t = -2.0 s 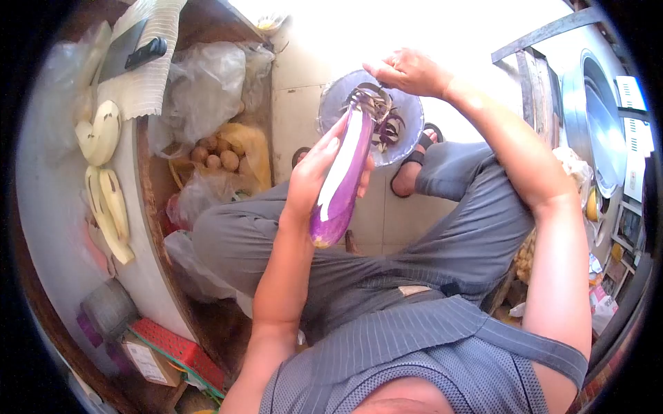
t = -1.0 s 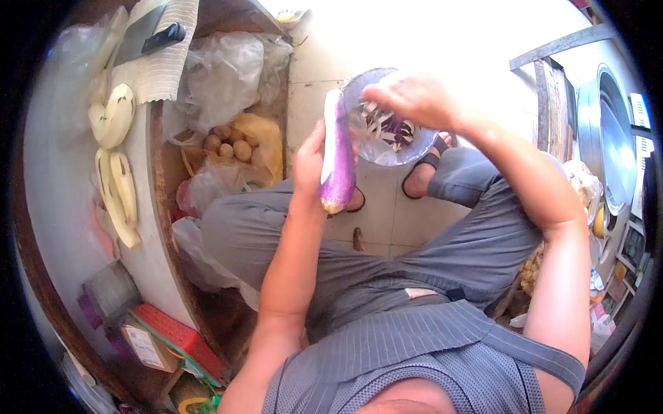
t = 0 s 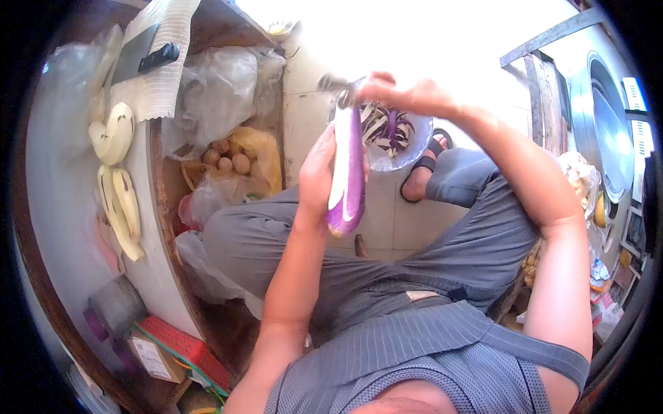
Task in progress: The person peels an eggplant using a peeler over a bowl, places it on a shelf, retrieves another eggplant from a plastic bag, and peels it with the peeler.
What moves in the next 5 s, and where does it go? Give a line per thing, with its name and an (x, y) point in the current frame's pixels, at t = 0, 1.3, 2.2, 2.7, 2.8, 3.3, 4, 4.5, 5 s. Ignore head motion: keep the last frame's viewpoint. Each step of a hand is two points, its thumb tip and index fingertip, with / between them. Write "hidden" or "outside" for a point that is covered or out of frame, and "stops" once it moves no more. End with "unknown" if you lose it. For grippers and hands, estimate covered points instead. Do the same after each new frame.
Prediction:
long eggplant with pale flesh: (346, 168) (341, 166) (338, 164) (349, 173) (352, 174) (346, 162) (334, 157) (346, 168) (339, 159)
metal vegetable peeler: (342, 86) (373, 115) (391, 88) (358, 168) (367, 133) (352, 77) (359, 127) (372, 111) (357, 121)
left hand: (327, 133)/(353, 137) (323, 135)/(355, 143) (321, 137)/(355, 140) (335, 135)/(357, 137) (336, 139)/(360, 146) (329, 133)/(356, 139) (316, 133)/(343, 135) (332, 138)/(359, 150) (324, 133)/(350, 137)
right hand: (362, 99)/(373, 97) (378, 89)/(365, 81) (406, 70)/(395, 62) (352, 131)/(373, 128) (365, 98)/(386, 102) (358, 111)/(374, 99) (364, 122)/(370, 113) (377, 88)/(369, 82) (371, 102)/(371, 92)

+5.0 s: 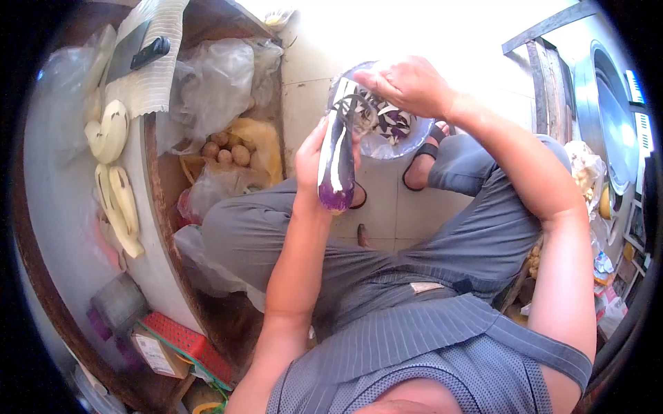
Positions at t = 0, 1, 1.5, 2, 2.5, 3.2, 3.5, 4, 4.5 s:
long eggplant with pale flesh: (338, 147) (350, 154) (345, 147) (333, 141) (344, 145) (342, 147) (343, 147) (336, 150) (350, 158)
metal vegetable peeler: (355, 108) (354, 169) (368, 34) (357, 76) (351, 165) (358, 42) (363, 52) (355, 167) (380, 74)
left hand: (321, 120)/(348, 124) (330, 119)/(348, 112) (324, 122)/(348, 117) (305, 119)/(336, 117) (323, 119)/(348, 122) (322, 118)/(353, 131) (325, 122)/(349, 127) (324, 123)/(348, 122) (339, 131)/(365, 124)
right hand: (369, 87)/(370, 77) (348, 123)/(372, 120) (393, 49)/(375, 39) (366, 100)/(376, 97) (351, 126)/(377, 125) (364, 76)/(377, 76) (367, 90)/(376, 95) (349, 131)/(369, 130) (395, 56)/(396, 52)

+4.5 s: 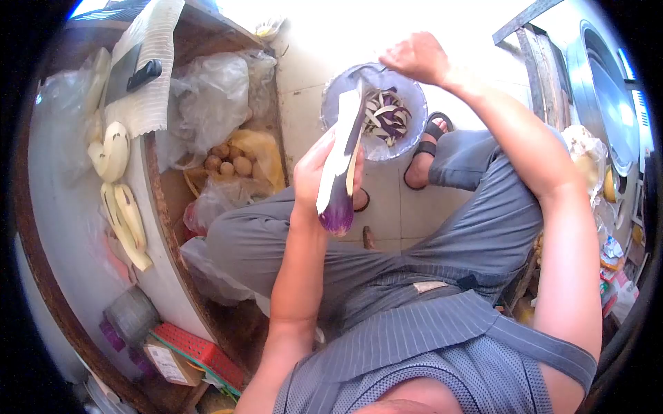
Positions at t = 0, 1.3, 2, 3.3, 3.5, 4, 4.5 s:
long eggplant with pale flesh: (342, 162) (330, 173) (319, 148) (325, 182) (340, 186) (340, 193) (343, 187)
metal vegetable peeler: (368, 77) (378, 81) (361, 67) (343, 117) (348, 144) (382, 94) (358, 111)
left hand: (329, 137)/(355, 128) (320, 148)/(353, 120) (300, 130)/(298, 109) (292, 134)/(323, 125) (313, 132)/(347, 130) (329, 139)/(357, 130) (330, 141)/(343, 123)
right hand: (381, 57)/(382, 53) (382, 64)/(380, 57) (369, 92)/(379, 79) (348, 85)/(366, 88) (342, 106)/(362, 101) (366, 69)/(383, 68) (357, 83)/(366, 78)

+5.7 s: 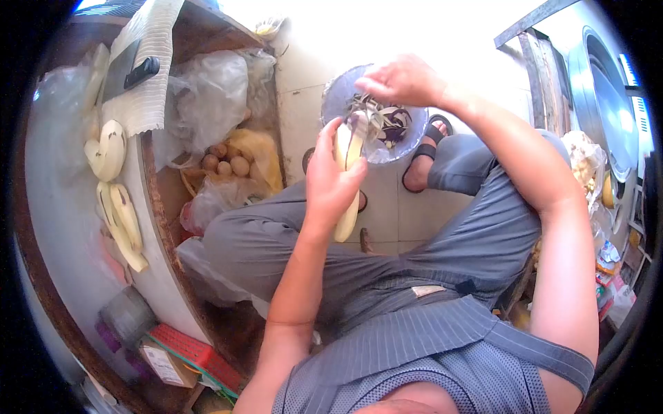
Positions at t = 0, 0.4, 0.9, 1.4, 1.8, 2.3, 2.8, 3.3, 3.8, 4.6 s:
long eggplant with pale flesh: (349, 178) (344, 165) (336, 179) (340, 183) (347, 174) (358, 180) (344, 174) (335, 176) (330, 180) (345, 192)
metal vegetable peeler: (365, 116) (387, 95) (355, 131) (374, 101) (366, 90) (382, 102) (365, 94) (380, 90) (368, 89) (377, 109)
left hand: (361, 160)/(340, 122) (350, 156)/(330, 120) (327, 136)/(348, 129) (334, 143)/(361, 131) (328, 137)/(354, 128) (352, 155)/(374, 141) (325, 136)/(351, 128) (308, 143)/(351, 132) (312, 139)/(351, 128) (322, 144)/(358, 151)
right hand: (361, 87)/(370, 85) (380, 69)/(393, 72) (360, 87)/(374, 89) (370, 76)/(380, 79) (372, 56)/(386, 61) (377, 75)/(396, 80) (372, 62)/(391, 67) (380, 65)/(392, 68) (374, 59)/(386, 60) (376, 83)/(390, 85)

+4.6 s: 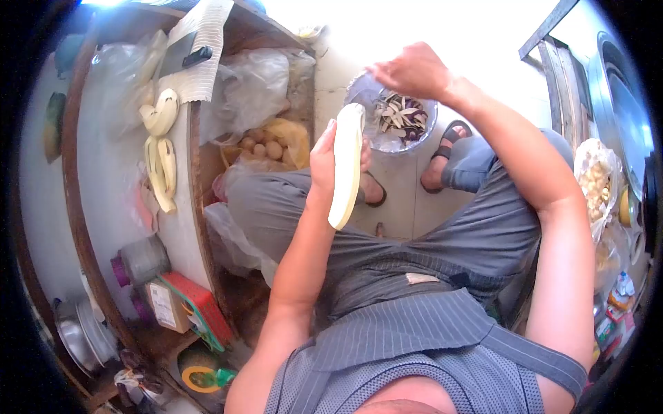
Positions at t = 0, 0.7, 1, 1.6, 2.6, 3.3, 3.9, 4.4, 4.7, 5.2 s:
long eggplant with pale flesh: (347, 166) (172, 185) (147, 173) (148, 181) stops
metal vegetable peeler: (376, 96) (382, 88) (378, 106) (372, 90) (376, 130) (360, 92) (344, 61) (376, 57) (276, 25) (295, 26)
left hand: (328, 121)/(357, 128) (140, 165)/(152, 160) (135, 147)/(119, 138) (273, 265)/(271, 260) (290, 302)/(288, 301) (266, 279)/(265, 274) (286, 276)/(284, 269) (300, 274)/(304, 274) (288, 284)/(289, 285) (287, 318)/(288, 316)
right hand: (373, 74)/(389, 78) (381, 68)/(403, 71) (374, 82)/(396, 86) (380, 76)/(374, 73) (357, 118)/(394, 119) (348, 112)/(381, 112) (341, 61)/(382, 62) (378, 43)/(405, 66) (298, 42)/(306, 52) (306, 46)/(322, 53)

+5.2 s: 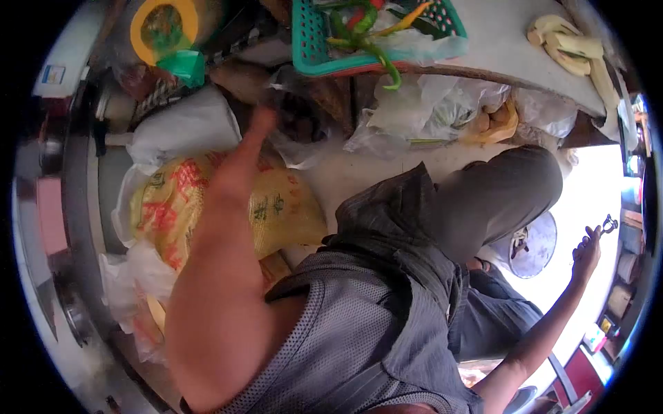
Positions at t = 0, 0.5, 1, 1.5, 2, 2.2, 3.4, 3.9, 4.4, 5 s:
metal vegetable peeler: (607, 226) (592, 228) (593, 231) (603, 237) (590, 268) (590, 298) (629, 146) (600, 228) (543, 302) (542, 294)
dark purple eggplant with green stem: hidden (301, 120) (297, 116) (274, 123) (491, 248) (526, 304) (555, 225) (548, 228) (527, 251) (526, 249)
cleaver with black handle: (614, 100) (614, 100) (614, 100) (614, 100) (614, 100) (614, 100) (614, 100) (637, 189) (570, 238) (561, 237)
left hand: (275, 114)/(276, 113) (317, 147)/(319, 149) (301, 128)/(303, 129) (209, 98)/(205, 101) (408, 283)/(338, 222) (554, 264)/(530, 241) (576, 211)/(570, 211) (570, 219)/(564, 222) (556, 251)/(547, 253) (548, 259)/(545, 257)
right hand: (597, 228)/(586, 226) (580, 232)/(573, 233) (582, 236)/(572, 235) (585, 240)/(580, 237) (584, 279)/(567, 246) (573, 323)/(563, 269) (626, 159)/(628, 166) (641, 193)/(638, 188) (545, 296)/(553, 293) (540, 293)/(544, 293)

